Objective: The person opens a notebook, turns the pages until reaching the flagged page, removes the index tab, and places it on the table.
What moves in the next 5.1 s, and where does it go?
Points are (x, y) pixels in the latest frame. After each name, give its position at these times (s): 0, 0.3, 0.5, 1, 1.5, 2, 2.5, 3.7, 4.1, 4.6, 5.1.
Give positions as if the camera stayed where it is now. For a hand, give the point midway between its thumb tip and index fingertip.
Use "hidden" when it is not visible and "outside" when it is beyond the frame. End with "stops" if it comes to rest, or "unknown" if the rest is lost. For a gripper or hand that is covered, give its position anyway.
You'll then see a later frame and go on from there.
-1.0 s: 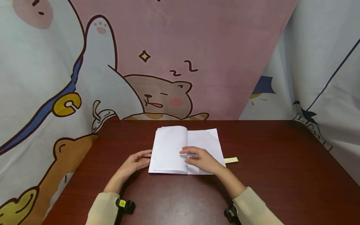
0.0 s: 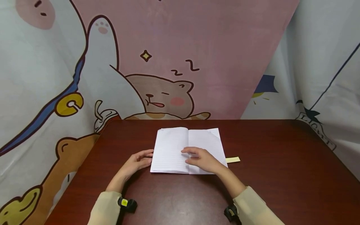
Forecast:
right hand: (187, 158) (188, 156) (189, 155) (196, 151) (205, 147) (216, 143) (223, 142) stops

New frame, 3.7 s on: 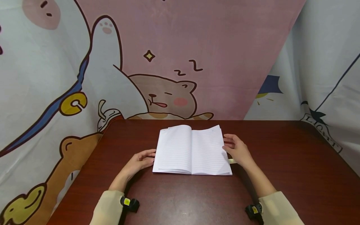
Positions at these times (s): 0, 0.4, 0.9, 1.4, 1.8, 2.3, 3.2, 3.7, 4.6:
right hand: (228, 141) (229, 140) (228, 141) (227, 140) (226, 140) (225, 138) (222, 135) (219, 134) (211, 138)

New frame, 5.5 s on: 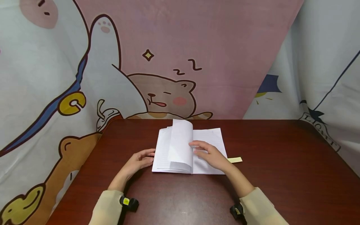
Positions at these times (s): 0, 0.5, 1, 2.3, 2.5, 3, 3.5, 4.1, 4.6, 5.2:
right hand: (196, 148) (189, 156) (188, 160) (199, 151) (203, 148) (212, 145) (218, 143) (223, 144) (222, 148) (225, 144)

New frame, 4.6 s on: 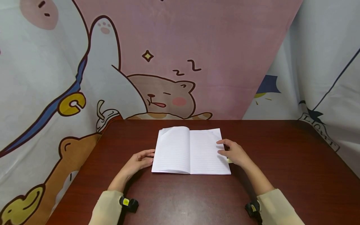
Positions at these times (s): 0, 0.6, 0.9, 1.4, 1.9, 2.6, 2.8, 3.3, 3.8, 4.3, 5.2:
right hand: (221, 148) (225, 144) (227, 143) (225, 141) (220, 135) (207, 141) (204, 143) (195, 150) (190, 156) (190, 154) (210, 149)

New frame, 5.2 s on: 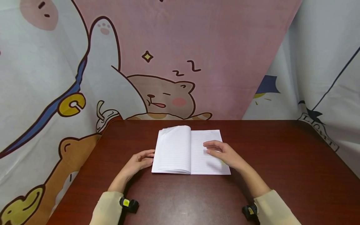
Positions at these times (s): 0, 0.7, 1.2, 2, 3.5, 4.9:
yellow index tab: (223, 162) (223, 162) (230, 159) (232, 159) (234, 163) (232, 160)
right hand: (209, 149) (227, 151) (230, 158) (230, 161) stops

